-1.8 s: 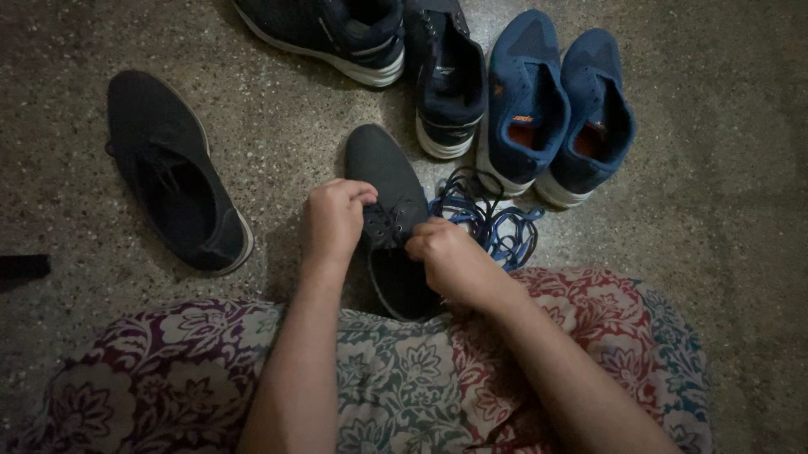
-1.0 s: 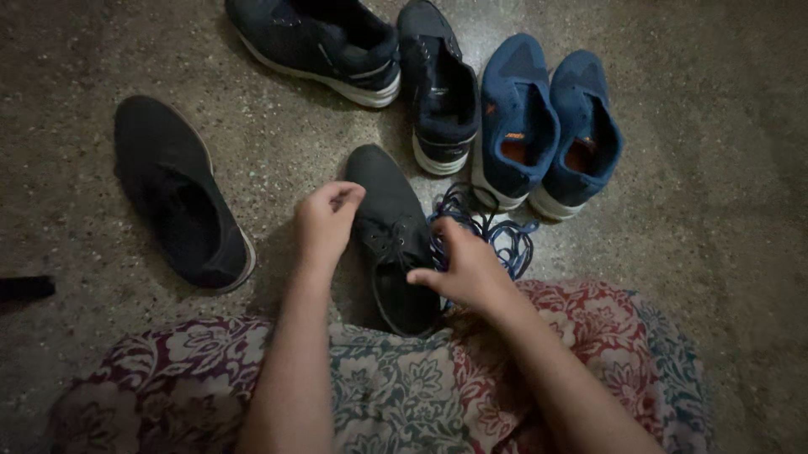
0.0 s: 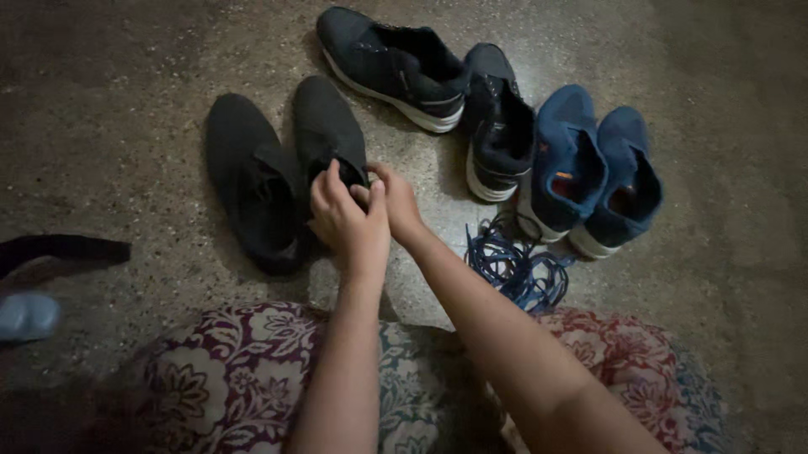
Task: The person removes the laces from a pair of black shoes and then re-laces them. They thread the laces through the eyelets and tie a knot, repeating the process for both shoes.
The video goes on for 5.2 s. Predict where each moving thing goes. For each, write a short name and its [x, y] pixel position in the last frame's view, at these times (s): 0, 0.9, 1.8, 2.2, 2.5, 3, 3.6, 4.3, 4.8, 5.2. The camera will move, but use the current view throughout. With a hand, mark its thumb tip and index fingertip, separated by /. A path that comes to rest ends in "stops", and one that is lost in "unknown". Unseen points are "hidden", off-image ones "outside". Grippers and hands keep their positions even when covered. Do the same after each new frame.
black lace-up casual shoe: [331, 149] [308, 148] [314, 153] stops
dark navy sneaker with white sole: [394, 69] [394, 69] [394, 69] [394, 69] [394, 69] [394, 69] [392, 65] [430, 149] [428, 228] [441, 243]
left hand: [378, 182]/[330, 159] [351, 183]/[281, 183] [397, 233]/[372, 199] [397, 229]/[376, 195] [416, 220]/[411, 196] [456, 225]/[452, 222] [461, 119]/[461, 72] [447, 229]/[426, 211] [415, 299]/[408, 298] [455, 268]/[438, 256]
right hand: [357, 188]/[367, 167] [335, 194]/[345, 158] [459, 268]/[451, 250] [461, 278]/[453, 265] [456, 279]/[448, 264] [458, 271]/[452, 259] [457, 248]/[448, 233] [462, 251]/[452, 237] [467, 276]/[461, 265] [552, 241]/[549, 230]

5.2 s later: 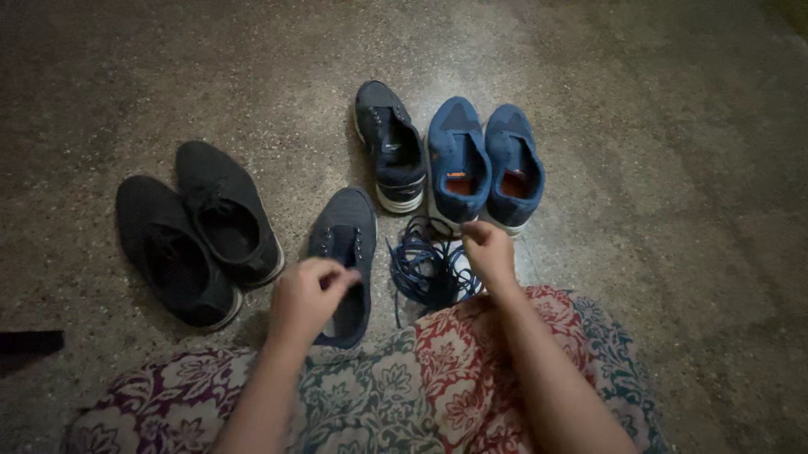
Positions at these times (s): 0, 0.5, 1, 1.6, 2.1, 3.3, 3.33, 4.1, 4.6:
dark navy sneaker with white sole: [342, 262] [338, 261] [338, 264] [338, 264] [338, 264] [338, 264] [338, 264] [389, 293] [395, 292]
dark shoelace: [436, 246] [418, 256] [393, 250] [390, 229] [335, 231] [380, 273] [382, 270] [517, 242] [512, 247]
left hand: [358, 282]/[346, 275] [350, 260]/[341, 228] [376, 278]/[378, 247] [282, 249]/[283, 242] [52, 280]/[60, 272] [367, 272]/[362, 285] [363, 269]/[357, 278] [368, 293]/[377, 264] [388, 278]/[382, 249]
right hand: [464, 237]/[460, 227] [432, 238]/[429, 218] [388, 271]/[383, 259] [485, 224]/[482, 214] [547, 209]/[544, 200] [388, 271]/[386, 261] [405, 261]/[403, 251] [421, 244]/[419, 238] [406, 266]/[409, 261]

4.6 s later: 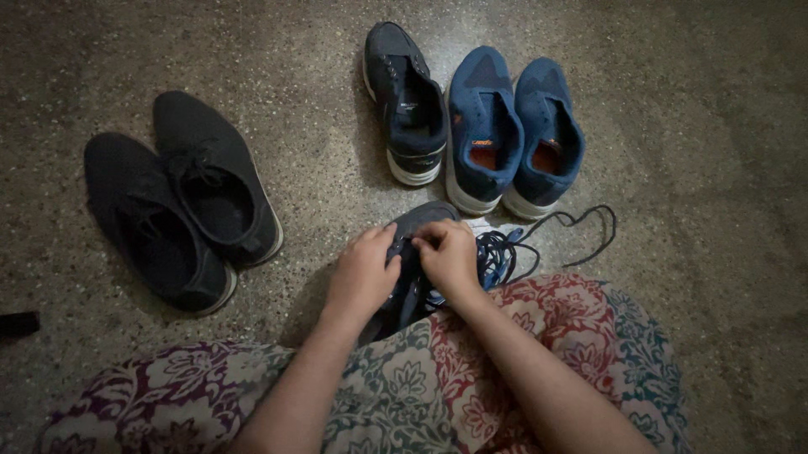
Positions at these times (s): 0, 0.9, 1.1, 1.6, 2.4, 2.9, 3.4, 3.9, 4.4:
dark navy sneaker with white sole: [404, 269] [403, 270] [403, 270] [398, 272] [390, 272] stops
dark shoelace: [537, 227] [532, 229] [531, 228] [526, 232] [402, 232] [368, 230] [344, 234] [326, 239] [349, 256]
left hand: [398, 254]/[392, 222] [398, 256]/[391, 227] [398, 255]/[390, 227] [391, 238]/[392, 230] [331, 208]/[332, 206] [88, 194]/[97, 183] outside outside [86, 208]/[63, 196]
right hand: [417, 241]/[420, 236] [415, 240]/[419, 238] [416, 239]/[418, 235] [410, 238]/[415, 233] [435, 237]/[419, 221] [436, 229]/[421, 222] [445, 266]/[452, 248] [533, 242]/[530, 230] [581, 221]/[579, 212]

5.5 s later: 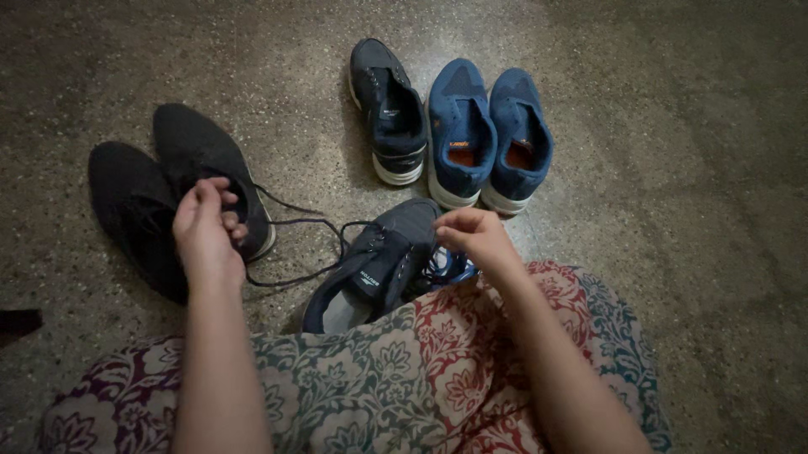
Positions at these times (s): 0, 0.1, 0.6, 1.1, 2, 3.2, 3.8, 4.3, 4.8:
dark navy sneaker with white sole: [377, 265] [377, 265] [377, 265] [377, 265] [394, 263] [395, 264] [389, 263] [386, 255] [382, 253]
dark shoelace: [316, 224] [317, 226] [351, 224] [339, 219] [317, 231] [336, 240] [491, 270] [502, 265] [490, 248]
left hand: [203, 179]/[222, 184] [245, 181]/[255, 180] [316, 211]/[323, 205] [217, 180]/[213, 176] [402, 241]/[402, 239] [399, 237]/[425, 229] [364, 230]/[359, 230] [368, 217]/[367, 233] [324, 165]/[329, 166]
right hand: [441, 233]/[437, 228] [431, 233]/[429, 223] [413, 248]/[406, 244] [445, 235]/[432, 225] [430, 257]/[423, 243] [475, 272]/[474, 269] [792, 238]/[785, 247] outside outside

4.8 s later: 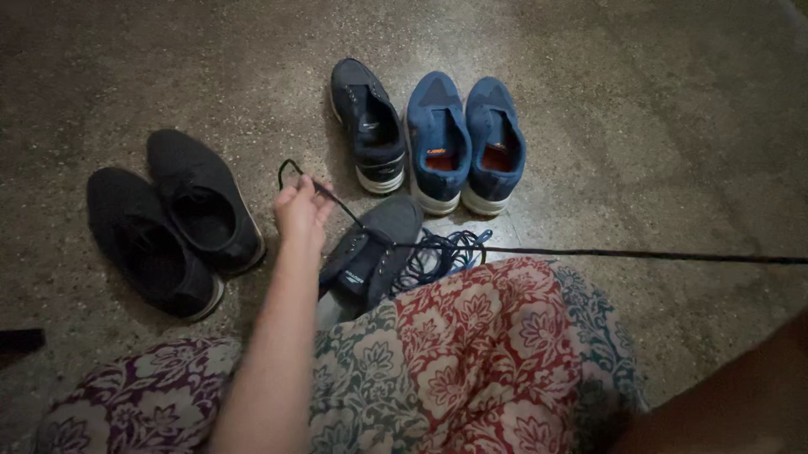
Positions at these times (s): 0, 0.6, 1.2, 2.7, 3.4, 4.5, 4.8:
dark shoelace: [461, 247] [464, 271] [385, 228] [293, 227] [289, 223] [285, 232] [283, 230]
left hand: [306, 179]/[311, 180] [331, 233]/[327, 226] [357, 237]/[348, 235] [150, 205]/[147, 202] [333, 238]/[332, 240] [336, 234]/[335, 227] [345, 229]/[355, 215]
right hand: outside/[807, 232] [693, 219]/[691, 225] [392, 220]/[389, 215] [420, 235]/[400, 223] stops

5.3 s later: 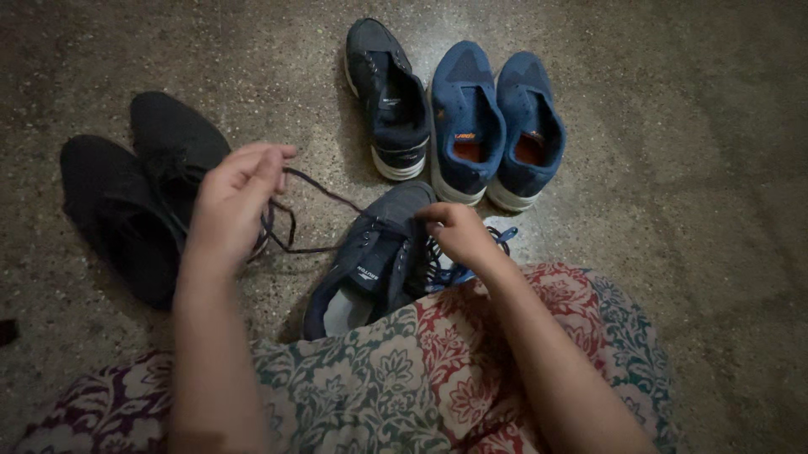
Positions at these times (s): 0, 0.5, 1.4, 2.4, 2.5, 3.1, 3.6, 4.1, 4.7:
dark shoelace: [300, 202] [410, 212] [337, 207] [339, 207] [339, 207] [340, 209] stops
left hand: [278, 145]/[301, 165] [411, 189]/[422, 176] [281, 156]/[245, 139] [389, 237]/[392, 233] [389, 237]/[392, 234] [390, 241]/[399, 240] stops
right hand: [430, 227]/[416, 215] [401, 257]/[384, 252] [424, 222]/[424, 221] [425, 226]/[422, 221] [425, 227]/[422, 221] [421, 235]/[417, 228] [413, 257]/[416, 249] [440, 245]/[442, 246] [444, 213]/[451, 212]

